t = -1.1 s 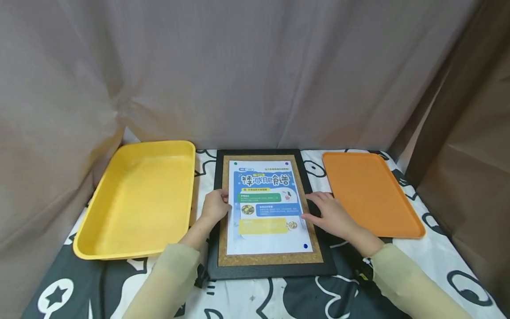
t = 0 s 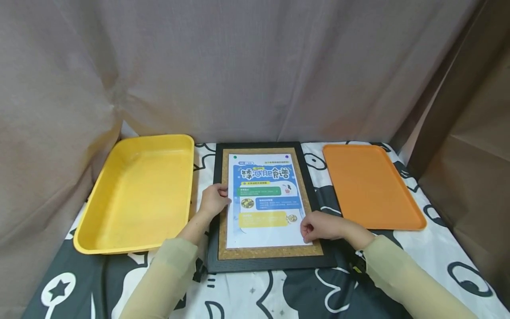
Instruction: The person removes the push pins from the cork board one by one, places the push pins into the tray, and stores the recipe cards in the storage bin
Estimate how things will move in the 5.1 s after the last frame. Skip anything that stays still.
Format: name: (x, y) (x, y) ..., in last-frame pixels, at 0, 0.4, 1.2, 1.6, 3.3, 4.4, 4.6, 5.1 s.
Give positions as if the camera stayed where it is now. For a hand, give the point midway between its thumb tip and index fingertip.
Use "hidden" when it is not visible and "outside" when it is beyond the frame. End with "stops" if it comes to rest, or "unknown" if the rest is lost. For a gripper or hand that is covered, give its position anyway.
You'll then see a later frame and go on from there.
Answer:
blue push pin: hidden hidden hidden (317, 209) hidden (358, 187) stops
right hand: (312, 239) (314, 238) (316, 241) (326, 210) unknown

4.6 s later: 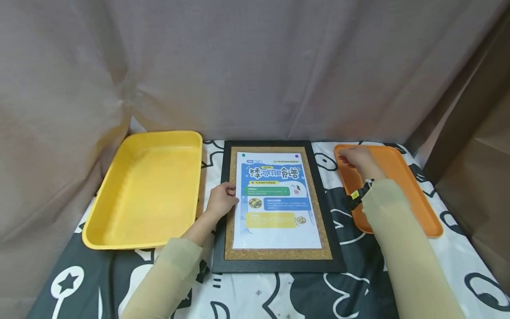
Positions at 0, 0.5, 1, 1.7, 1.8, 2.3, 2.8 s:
right hand: (345, 154) (316, 150) (306, 155) stops

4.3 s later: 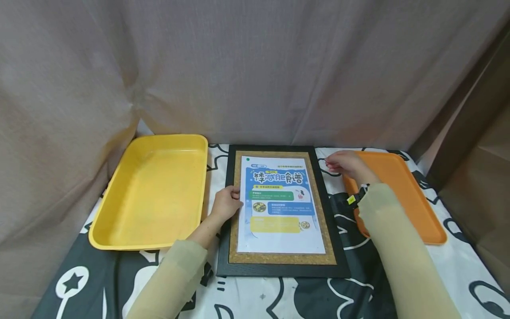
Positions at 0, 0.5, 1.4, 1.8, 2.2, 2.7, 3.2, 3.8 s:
purple push pin: (328, 164) (343, 170) (373, 182) (377, 188) (380, 193) stops
right hand: (334, 160) (347, 162) (377, 175) (382, 183) (385, 189) (385, 188) (378, 168) (331, 146)

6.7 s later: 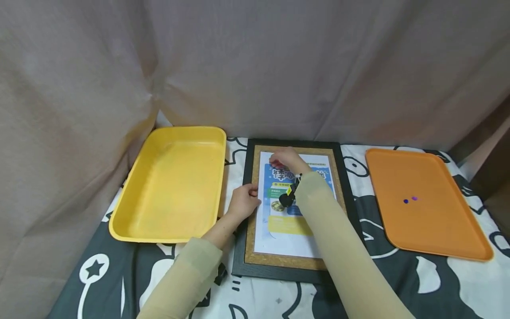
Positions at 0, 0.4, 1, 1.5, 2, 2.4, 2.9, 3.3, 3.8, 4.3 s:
green push pin: (270, 162) (272, 162) (286, 167) (301, 173) (312, 180) (319, 183) (329, 187) (341, 188) (349, 189) (355, 192)
left hand: (268, 193) (268, 193) (268, 193) (268, 193) (268, 193) (268, 193) (268, 193) (268, 193) (268, 192) (271, 182)
right hand: (278, 159) (282, 161) (295, 163) (310, 170) (320, 176) (327, 180) (337, 183) (348, 184) (355, 186) (362, 185)

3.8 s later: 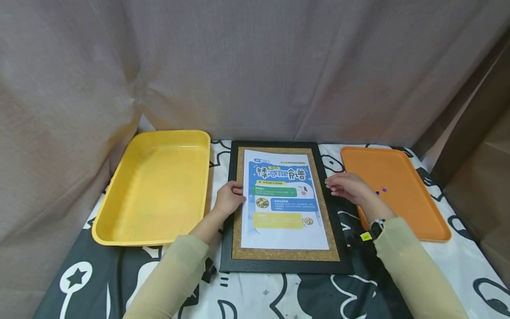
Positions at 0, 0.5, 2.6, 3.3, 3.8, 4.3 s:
green push pin: (327, 184) (332, 186) (343, 186) (351, 187) (362, 187) (374, 187)
stack of printed recipe cards: (280, 198) (280, 194) hidden (159, 187) stops
right hand: (333, 181) (338, 180) (349, 180) (357, 182) (370, 183) (381, 186)

